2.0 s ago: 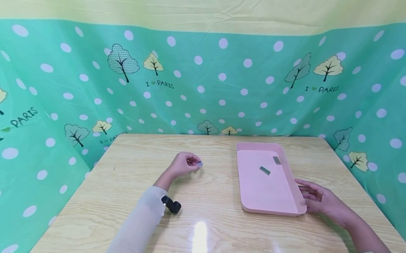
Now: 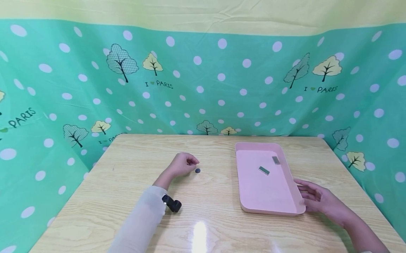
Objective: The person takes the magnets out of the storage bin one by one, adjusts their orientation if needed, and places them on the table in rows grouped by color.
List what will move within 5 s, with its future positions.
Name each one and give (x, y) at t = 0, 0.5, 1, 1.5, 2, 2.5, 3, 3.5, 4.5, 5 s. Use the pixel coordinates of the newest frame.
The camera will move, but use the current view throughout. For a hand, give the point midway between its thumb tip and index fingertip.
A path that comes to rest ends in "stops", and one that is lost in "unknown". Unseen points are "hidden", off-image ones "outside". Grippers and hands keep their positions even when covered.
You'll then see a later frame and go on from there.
left hand: (194, 167) (198, 170) (203, 165) (218, 166) (229, 169) (241, 172) (252, 172) (260, 168) (264, 161) (263, 169)

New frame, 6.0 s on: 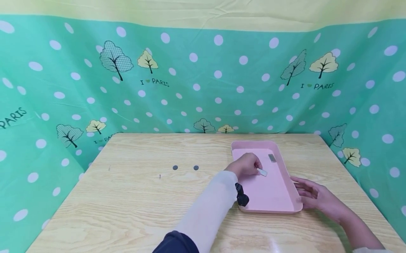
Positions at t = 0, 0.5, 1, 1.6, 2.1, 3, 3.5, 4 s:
silver rectangular magnet: (262, 171) (264, 170) (267, 167) (270, 166) (268, 168) (259, 167) (255, 166) (249, 167)
left hand: (259, 173) (262, 171) (265, 167) (267, 166) (265, 167) (256, 166) (251, 165) (246, 166)

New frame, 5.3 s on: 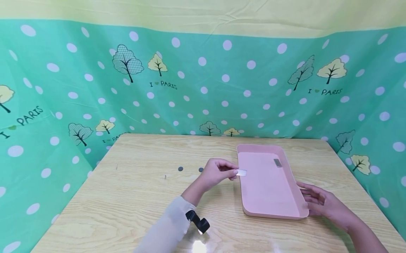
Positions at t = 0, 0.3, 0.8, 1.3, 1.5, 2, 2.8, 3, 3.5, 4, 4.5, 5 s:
silver rectangular magnet: (241, 172) (235, 174) (224, 177) (214, 179) (210, 179) (198, 180) (180, 180) (176, 182) (172, 187) stops
left hand: (236, 172) (231, 173) (219, 177) (209, 178) (205, 179) (192, 179) (174, 180) (170, 182) (167, 186) (168, 191) stops

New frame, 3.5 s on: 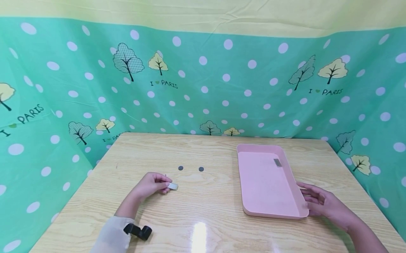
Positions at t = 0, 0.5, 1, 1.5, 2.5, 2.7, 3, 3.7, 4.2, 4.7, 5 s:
left hand: (167, 185) (168, 190) (168, 189) (170, 187) (182, 179) (187, 179) (191, 179) (200, 182) (216, 183) (235, 179) (247, 176)

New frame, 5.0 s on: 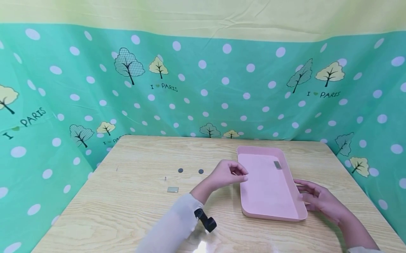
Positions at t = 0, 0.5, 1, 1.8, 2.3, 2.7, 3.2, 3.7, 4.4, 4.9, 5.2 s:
silver rectangular magnet: (278, 165) (278, 165) (278, 165) (278, 165) (278, 165) (278, 165) (280, 170) (279, 173) (277, 176) (273, 179) (272, 179)
left hand: (246, 178) (262, 174) (272, 172) (280, 171) (280, 168) (279, 169) (280, 173) (280, 176) (278, 179) (273, 181) (271, 181)

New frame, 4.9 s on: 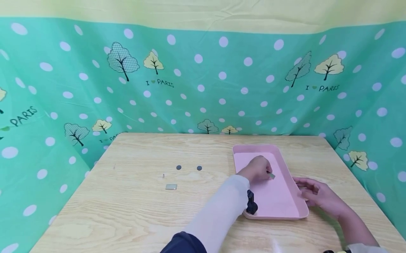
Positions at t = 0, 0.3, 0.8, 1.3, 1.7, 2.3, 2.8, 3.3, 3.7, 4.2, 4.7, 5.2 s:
silver rectangular magnet: (271, 175) (270, 175) (270, 175) (270, 174) (271, 173) (274, 171) (273, 168) (266, 168) (262, 170) (253, 171) (243, 174) (236, 175)
left hand: (271, 177) (269, 177) (269, 177) (269, 174) (270, 172) (271, 169) (269, 167) (262, 167) (258, 169) (249, 170) (238, 173) (231, 174)

